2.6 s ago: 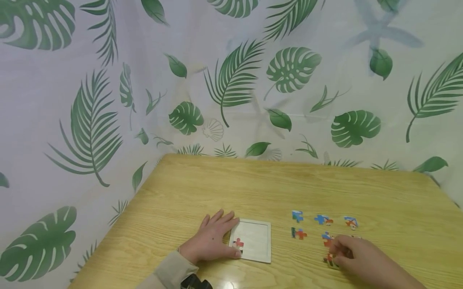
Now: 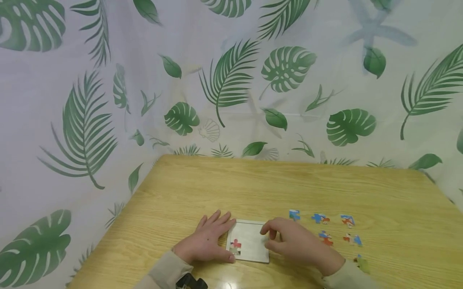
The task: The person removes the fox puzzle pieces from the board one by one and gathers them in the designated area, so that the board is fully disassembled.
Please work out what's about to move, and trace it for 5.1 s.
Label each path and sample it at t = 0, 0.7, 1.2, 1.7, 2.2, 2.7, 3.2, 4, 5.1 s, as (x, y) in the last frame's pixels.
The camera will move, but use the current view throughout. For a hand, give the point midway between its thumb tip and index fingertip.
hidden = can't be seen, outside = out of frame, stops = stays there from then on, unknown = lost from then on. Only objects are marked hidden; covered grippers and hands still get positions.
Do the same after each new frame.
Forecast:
olive corner puzzle piece with red tabs: (235, 246) (235, 246) (235, 246) (236, 248) (236, 247) (236, 246) (235, 247) (236, 247) (249, 243)
right hand: (267, 231) (245, 237) (244, 238) (242, 238) (242, 237) (242, 237) (242, 237) (242, 234) (254, 229)

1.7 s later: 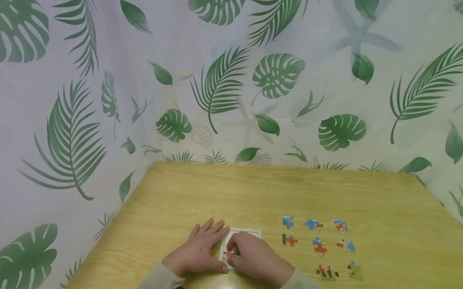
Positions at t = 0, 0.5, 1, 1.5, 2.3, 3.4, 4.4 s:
olive corner puzzle piece with red tabs: (229, 256) (229, 255) (228, 255) (228, 255) (229, 255) (242, 252) hidden
right hand: (235, 246) (235, 244) (235, 245) (235, 245) (235, 242) (247, 237) unknown

